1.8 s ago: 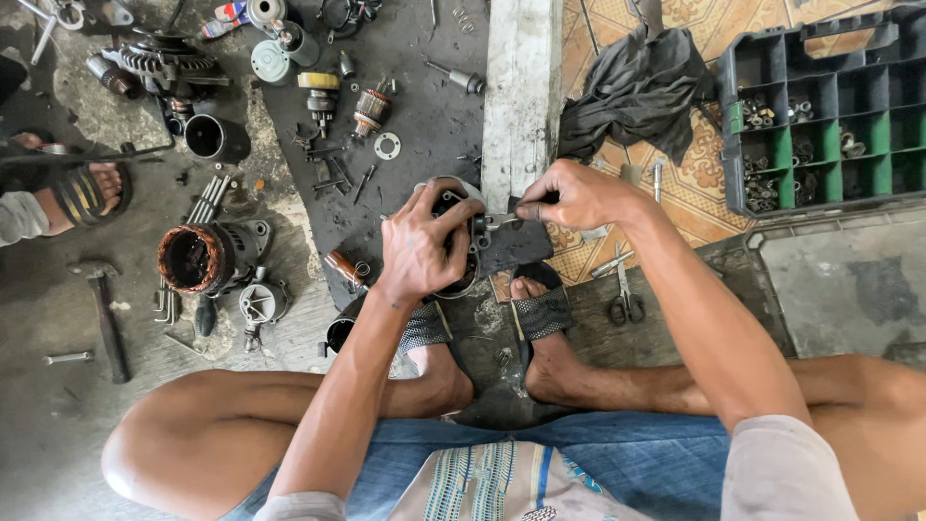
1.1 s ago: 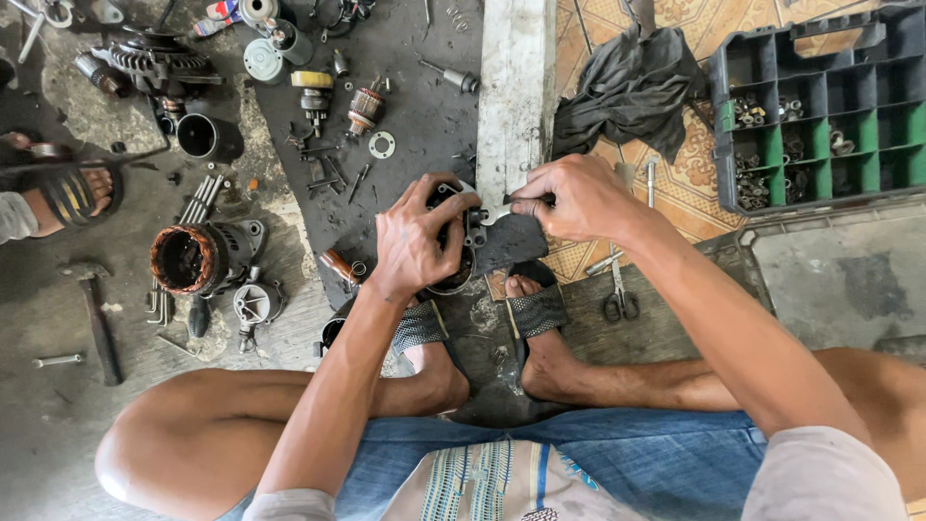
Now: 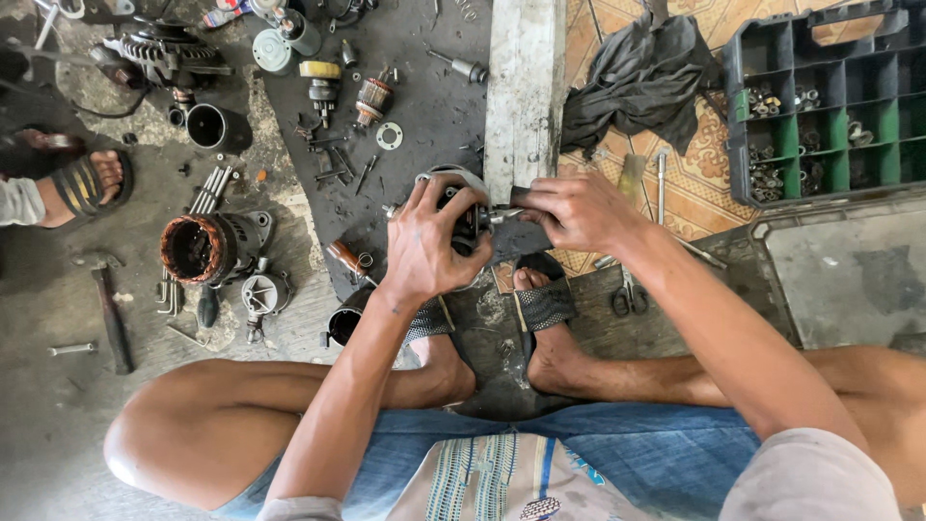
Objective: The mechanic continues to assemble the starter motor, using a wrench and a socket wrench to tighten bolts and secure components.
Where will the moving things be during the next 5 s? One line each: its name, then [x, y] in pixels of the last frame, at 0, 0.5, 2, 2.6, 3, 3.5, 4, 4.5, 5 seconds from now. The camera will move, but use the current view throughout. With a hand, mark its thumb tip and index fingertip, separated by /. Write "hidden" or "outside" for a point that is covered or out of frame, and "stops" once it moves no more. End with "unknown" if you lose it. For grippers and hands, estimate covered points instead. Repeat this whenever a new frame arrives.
silver combination wrench: [538, 211] [543, 219] [543, 218] [536, 215] [537, 214] [535, 212] [559, 211] [567, 212] [576, 213]
left hand: [485, 241]/[483, 205] [483, 240]/[482, 206] [466, 212]/[474, 182] [466, 212]/[475, 188] [465, 213]/[473, 189] [456, 214]/[467, 189] [479, 244]/[467, 189] [491, 241]/[483, 195] [484, 229]/[482, 205]
right hand: [525, 212]/[527, 212] [519, 221]/[546, 242] [521, 216]/[523, 230] [523, 219]/[529, 224] [530, 216]/[529, 220] [520, 208]/[534, 219] [555, 225]/[556, 222] [488, 234]/[485, 199] [481, 223]/[486, 204]

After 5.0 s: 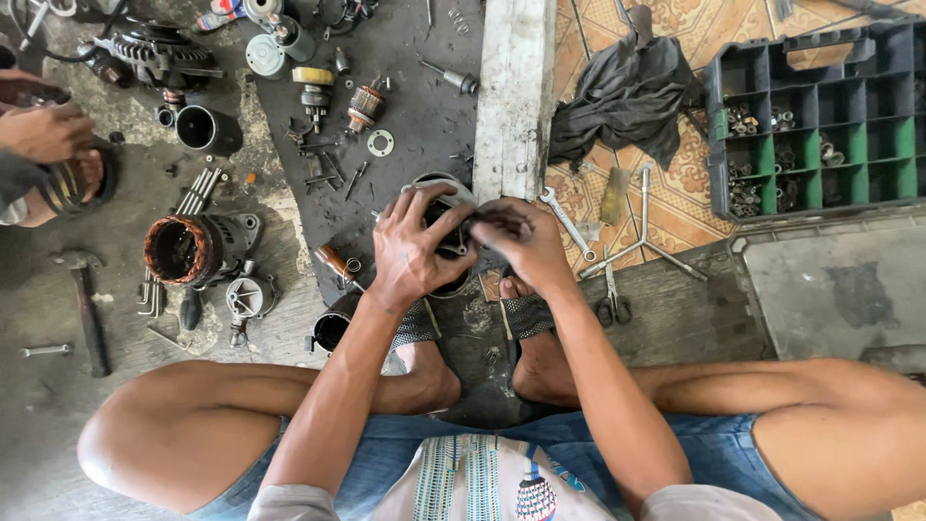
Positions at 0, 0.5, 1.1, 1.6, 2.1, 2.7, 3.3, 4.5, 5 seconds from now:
starter motor housing: [447, 234] [444, 233] [413, 229] [410, 234] [410, 233] [406, 236] [406, 237] [411, 237] [423, 247]
left hand: [472, 236]/[470, 213] [473, 239]/[466, 213] [418, 248]/[401, 199] [409, 249]/[400, 202] [406, 249]/[396, 200] [397, 252]/[384, 203] [409, 257]/[397, 208] [422, 253]/[415, 222] [459, 237]/[443, 214]
right hand: [469, 230]/[475, 212] [473, 228]/[473, 219] [423, 246]/[416, 232] [421, 250]/[410, 234] [424, 252]/[407, 236] [420, 254]/[398, 224] [386, 258]/[393, 226] [410, 256]/[421, 234] [562, 224]/[576, 217]

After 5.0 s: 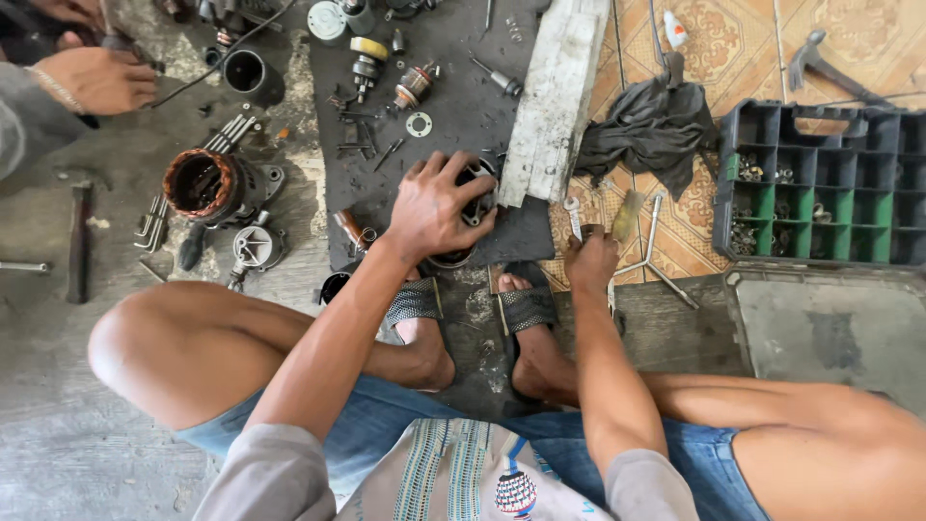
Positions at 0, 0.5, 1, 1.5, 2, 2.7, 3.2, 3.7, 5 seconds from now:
starter motor housing: [462, 214] [469, 220] [456, 236] [444, 255] [458, 243] [457, 224] [464, 213] stops
silver combination wrench: [579, 233] [636, 188] [687, 193] [558, 219] [586, 202] [552, 217] [549, 220] stops
left hand: [497, 212]/[487, 187] [511, 193]/[502, 161] [498, 215]/[497, 178] [480, 237]/[475, 211] [482, 198]/[497, 183] [485, 208]/[500, 180] [487, 201]/[500, 164] [486, 201]/[496, 172] [486, 201]/[496, 172]
right hand: [573, 240]/[587, 235] [625, 193]/[631, 191] [670, 195]/[666, 184] [557, 210]/[548, 218] [574, 186]/[569, 208] [525, 208]/[530, 229] [522, 210]/[521, 221] [534, 234]/[519, 232] [527, 233]/[516, 223]

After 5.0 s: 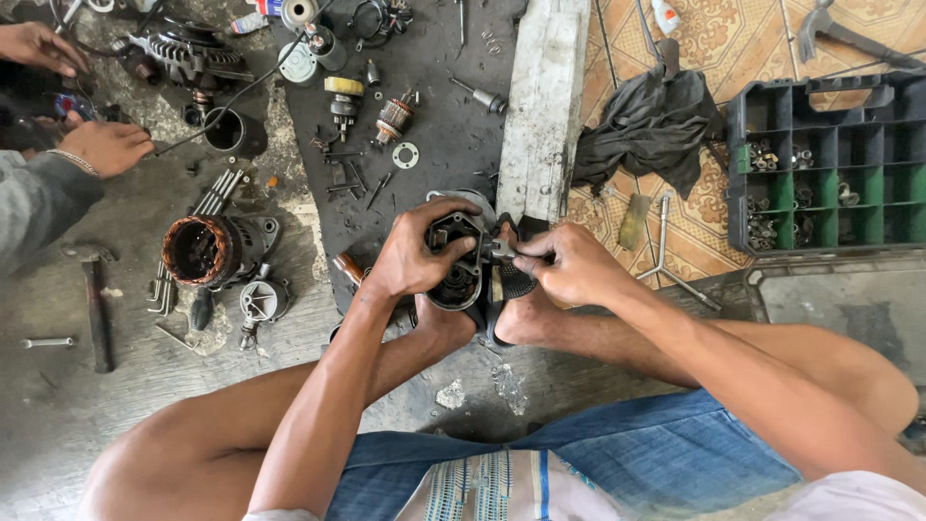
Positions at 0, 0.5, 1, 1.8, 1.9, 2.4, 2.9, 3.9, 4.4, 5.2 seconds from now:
silver combination wrench: [538, 259] [525, 271] [548, 277] [539, 266] [539, 266] [539, 269] [543, 273] [548, 268] [546, 268] [546, 257]
orange-handled screwdriver: [350, 271] [350, 271] [350, 271] [365, 281] [365, 279] [310, 291] [408, 250] [418, 260] [421, 264] [436, 246]
left hand: [473, 244]/[479, 211] [426, 217]/[433, 196] [259, 189]/[270, 199] [366, 257]/[327, 245] [369, 255]/[327, 244] [281, 277]/[353, 292] [421, 224]/[439, 257] [440, 233]/[458, 272] [442, 236]/[460, 270] [462, 214]/[473, 255]

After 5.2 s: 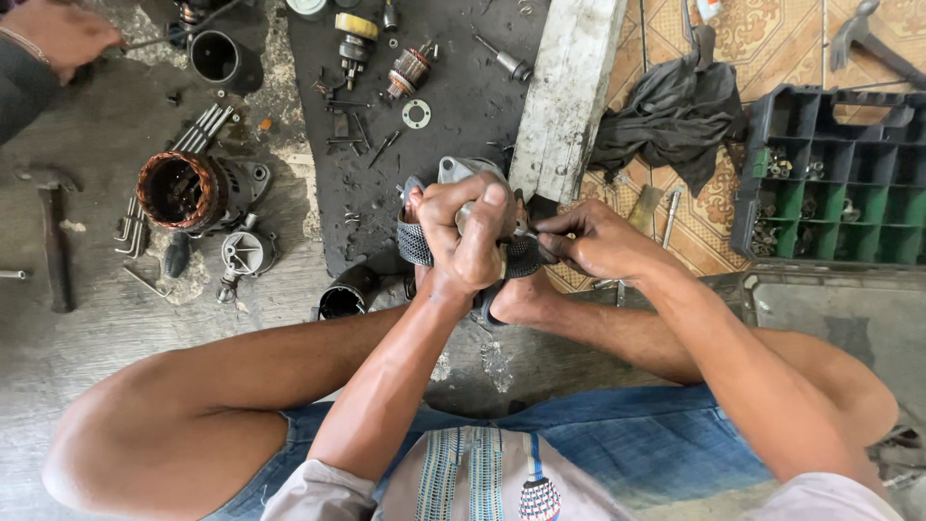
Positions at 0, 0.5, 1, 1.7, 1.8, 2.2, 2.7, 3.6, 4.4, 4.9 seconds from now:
starter motor housing: [476, 213] [476, 213] [476, 213] [476, 213] [476, 213] [476, 213] [476, 213] [476, 213] [462, 226] [464, 228]
orange-handled screwdriver: [467, 217] [465, 211] [469, 205] [457, 188] [460, 185] [463, 178] [456, 176] [359, 242] hidden hidden
left hand: [504, 187]/[506, 232] [500, 183]/[502, 228] [504, 176]/[500, 222] [495, 164]/[492, 212] [494, 165]/[491, 210] [501, 155]/[498, 203] [490, 153]/[491, 203] [379, 201]/[370, 211] [491, 222]/[509, 189] [493, 224]/[507, 189]
right hand: [542, 237]/[525, 244] [538, 236]/[528, 226] [539, 238]/[525, 228] [535, 241]/[552, 260] [531, 240]/[550, 258] [538, 234]/[536, 255] [547, 246]/[528, 241] [543, 243]/[522, 251] [536, 237]/[555, 267] [547, 236]/[563, 270]

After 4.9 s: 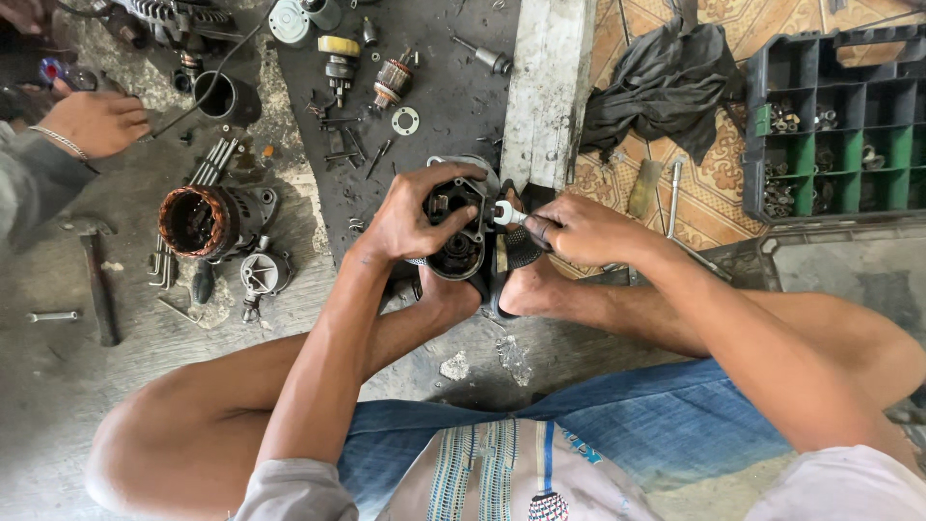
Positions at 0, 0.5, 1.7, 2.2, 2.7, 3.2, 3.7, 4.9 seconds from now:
right hand: [533, 219]/[553, 251] [537, 223]/[550, 225] [535, 216]/[528, 207] [541, 223]/[545, 253] [530, 208]/[546, 246] [525, 219]/[538, 252] [528, 223]/[536, 245] [525, 209]/[527, 230]

